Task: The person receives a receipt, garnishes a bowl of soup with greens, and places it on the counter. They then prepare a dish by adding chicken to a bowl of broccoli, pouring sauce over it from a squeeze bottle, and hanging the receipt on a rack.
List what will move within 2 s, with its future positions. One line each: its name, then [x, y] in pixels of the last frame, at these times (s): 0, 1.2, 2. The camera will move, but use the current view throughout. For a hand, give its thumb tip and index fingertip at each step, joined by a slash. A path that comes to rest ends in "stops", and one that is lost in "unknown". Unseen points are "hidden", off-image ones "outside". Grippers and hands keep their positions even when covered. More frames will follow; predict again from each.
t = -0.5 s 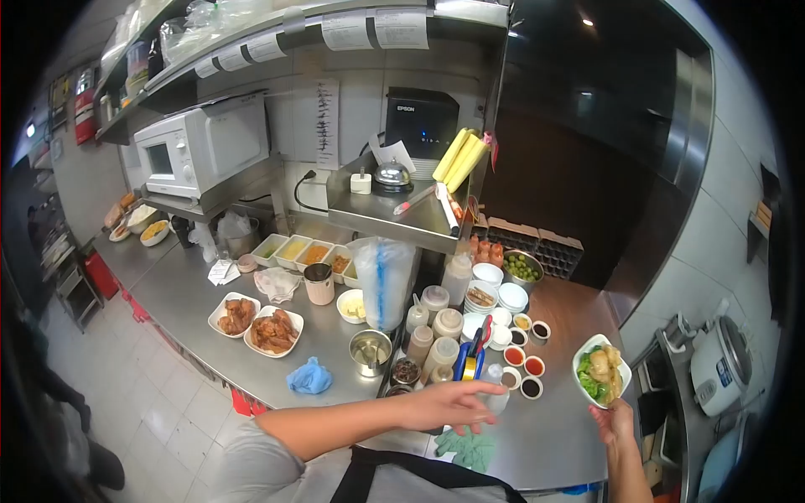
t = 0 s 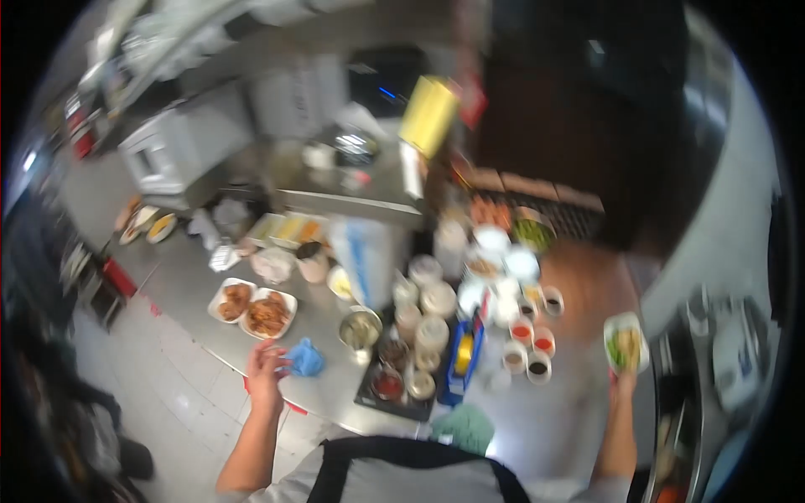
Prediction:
white bowl of chicken and broccoli: [625, 343] [597, 302] [597, 302]
left hand: [274, 352]/[271, 341] [302, 372]/[287, 364] [303, 370]/[285, 364]
right hand: [629, 356]/[626, 351] [486, 273]/[488, 270] [628, 308]/[634, 307]

